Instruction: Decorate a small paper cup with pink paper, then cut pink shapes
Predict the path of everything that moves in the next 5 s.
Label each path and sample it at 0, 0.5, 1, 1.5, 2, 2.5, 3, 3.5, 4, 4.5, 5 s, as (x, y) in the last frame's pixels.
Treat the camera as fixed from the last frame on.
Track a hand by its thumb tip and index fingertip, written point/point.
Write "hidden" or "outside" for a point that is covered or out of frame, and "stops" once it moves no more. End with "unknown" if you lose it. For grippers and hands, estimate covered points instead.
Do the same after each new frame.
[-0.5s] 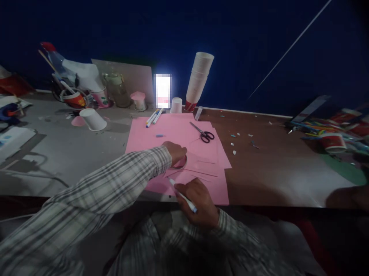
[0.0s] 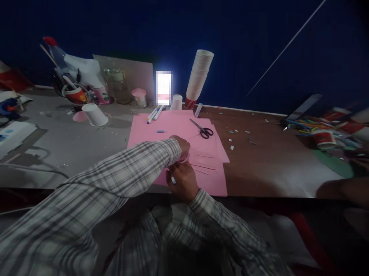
white marker pen: (172, 178) (171, 176) (176, 180) (188, 179) (207, 162) (227, 153) (224, 144) (205, 133) (195, 136) (201, 127) (196, 128)
thin bangle ring: (183, 159) (182, 156) (183, 157) (182, 157) (181, 156) (179, 155) (177, 154) (156, 125) (142, 125) (134, 121) (129, 122)
left hand: (179, 156)/(184, 151) (181, 156)/(185, 152) (176, 158)/(184, 151) (179, 158)/(183, 151) (182, 157)/(184, 153) (173, 156)/(180, 152) (173, 163)/(180, 145) (158, 130)/(152, 115) (146, 127)/(137, 119) (136, 122)/(128, 117) (162, 130)/(162, 133)
right hand: (166, 171)/(165, 168) (167, 170)/(166, 168) (172, 175)/(169, 172) (185, 178)/(180, 174) (205, 163)/(200, 161) (222, 156)/(216, 147) (217, 141)/(213, 135) (199, 136)/(199, 128) (189, 144)/(189, 132) (193, 134)/(195, 123) (189, 134)/(189, 123)

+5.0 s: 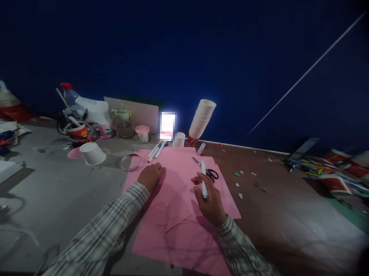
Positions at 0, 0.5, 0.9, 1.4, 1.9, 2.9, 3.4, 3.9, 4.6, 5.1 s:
white marker pen: (204, 180) (194, 184) (192, 182) (187, 185) (184, 186) (178, 190) (182, 193) (178, 174) (142, 148) (143, 148)
blue marker cap: (162, 170) (163, 165) (165, 166) (166, 169) (169, 172) (166, 177) (169, 182) (169, 167) (135, 144) (138, 144)
left hand: (164, 173)/(165, 174) (165, 163)/(165, 161) (170, 169)/(167, 166) (169, 170)/(169, 165) (169, 171)/(170, 169) (169, 163)/(177, 169) (173, 170)/(182, 183) (145, 152)/(146, 156) (148, 158)/(148, 164) (159, 174)/(155, 179)
right hand: (196, 187)/(197, 173) (189, 199)/(185, 184) (193, 196)/(185, 184) (192, 198)/(181, 187) (188, 196)/(178, 188) (182, 204)/(171, 196) (184, 204)/(172, 202) (187, 184)/(176, 183) (150, 150)/(146, 148) (193, 190)/(195, 184)

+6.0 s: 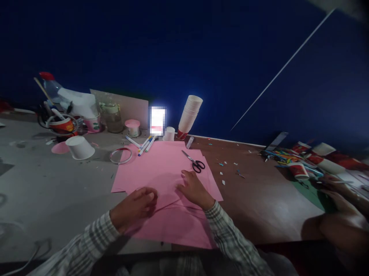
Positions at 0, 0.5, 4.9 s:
black-handled scissors: (194, 163) (194, 163) (187, 160)
pink paper sheet with cutouts: (163, 176) (164, 174) (150, 169)
left hand: (159, 194)/(156, 194) (155, 182)/(152, 179) (168, 169)/(171, 173)
right hand: (177, 184)/(180, 171) (179, 177)/(180, 172) (178, 166)/(184, 162)

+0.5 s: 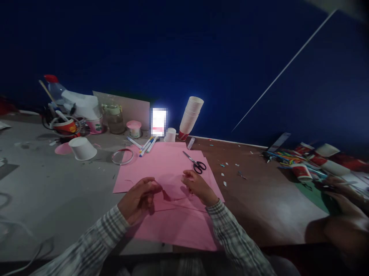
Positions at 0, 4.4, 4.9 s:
black-handled scissors: (195, 163) (188, 161) (198, 158)
pink paper sheet with cutouts: (165, 175) (152, 170) (157, 173)
left hand: (156, 183)/(153, 179) (169, 169)/(172, 174) unknown
right hand: (180, 178)/(181, 173) (179, 167)/(185, 163) (193, 164)/(195, 160)

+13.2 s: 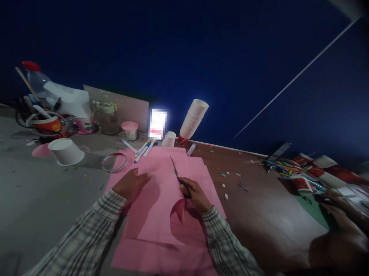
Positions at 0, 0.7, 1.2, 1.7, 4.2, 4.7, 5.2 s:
pink paper sheet with cutouts: (160, 195) (156, 196) (153, 197) (148, 198) hidden (153, 191) (153, 192)
left hand: (154, 175)/(150, 181) (155, 177)/(147, 179) (151, 177)/(142, 179) (148, 179)/(135, 180) unknown
right hand: (177, 186)/(175, 185) (176, 187)/(172, 186) (175, 190)/(171, 187) (175, 192)/(171, 189) (174, 187)/(174, 183) (171, 189)/(170, 187) (169, 189)/(169, 187)

